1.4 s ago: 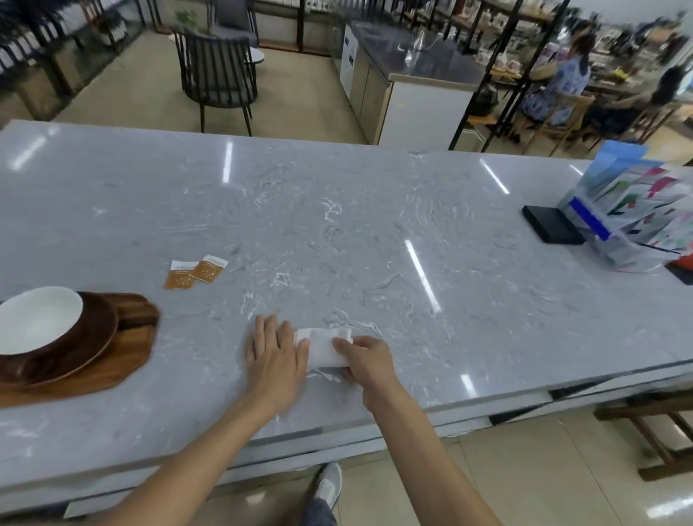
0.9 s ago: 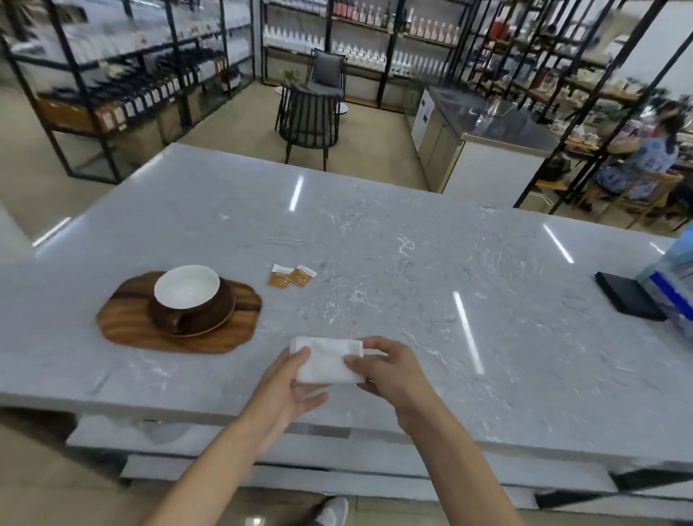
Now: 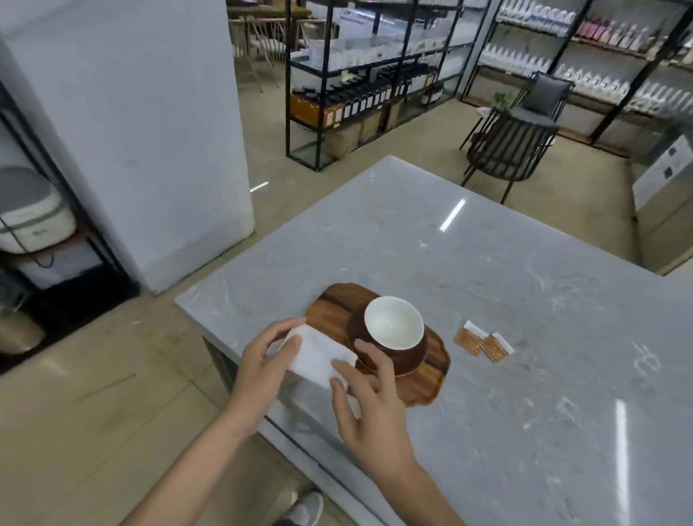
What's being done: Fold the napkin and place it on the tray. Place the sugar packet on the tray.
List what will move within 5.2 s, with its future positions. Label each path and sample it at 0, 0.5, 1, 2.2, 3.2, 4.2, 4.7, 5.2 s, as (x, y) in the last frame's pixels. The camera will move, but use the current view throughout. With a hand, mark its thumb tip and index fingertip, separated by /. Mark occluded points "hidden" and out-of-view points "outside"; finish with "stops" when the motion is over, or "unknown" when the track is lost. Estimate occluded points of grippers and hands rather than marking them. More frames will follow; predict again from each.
white folded napkin: (319, 356) (317, 310) (335, 312) (339, 309) stops
orange and white sugar packet: (470, 337) (470, 337) (470, 337) (470, 337) (470, 337) (469, 314) (463, 292) (458, 297)
orange and white sugar packet: (497, 347) (497, 347) (497, 347) (497, 347) (492, 339) (508, 337) (495, 340) (500, 339)
left hand: (298, 338)/(303, 323) (311, 289)/(319, 281) (336, 294)/(348, 290) (343, 297)/(368, 292) (433, 289)/(436, 290) (464, 314)/(471, 313) (463, 297)/(471, 289) (458, 300)/(467, 293)
right hand: (337, 382)/(333, 364) (325, 350)/(318, 328) (317, 351)/(320, 330) (301, 329)/(324, 312) (478, 331)/(477, 341) (477, 321)/(480, 317) (509, 330)/(515, 331) (490, 344)/(508, 338)

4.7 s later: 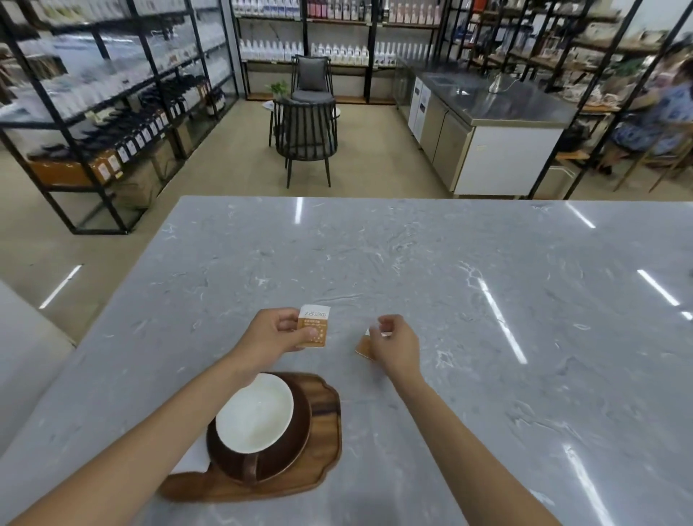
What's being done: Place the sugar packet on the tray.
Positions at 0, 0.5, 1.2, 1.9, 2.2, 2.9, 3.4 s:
orange and white sugar packet: (313, 325) (307, 341) (317, 370) (336, 429) (324, 427) stops
orange and white sugar packet: (367, 345) (372, 336) (338, 370) (338, 430) (326, 428) stops
left hand: (314, 333)/(318, 319) (308, 347)/(313, 332) (318, 373)/(327, 360) (324, 465)/(324, 434) (320, 480)/(317, 445) (313, 491)/(310, 455) (308, 497)/(307, 461)
right hand: (373, 327)/(378, 322) (366, 347)/(378, 328) (343, 369)/(345, 344) (344, 430)/(341, 407) (327, 426)/(327, 404) (330, 430)/(333, 409) (339, 427)/(342, 411)

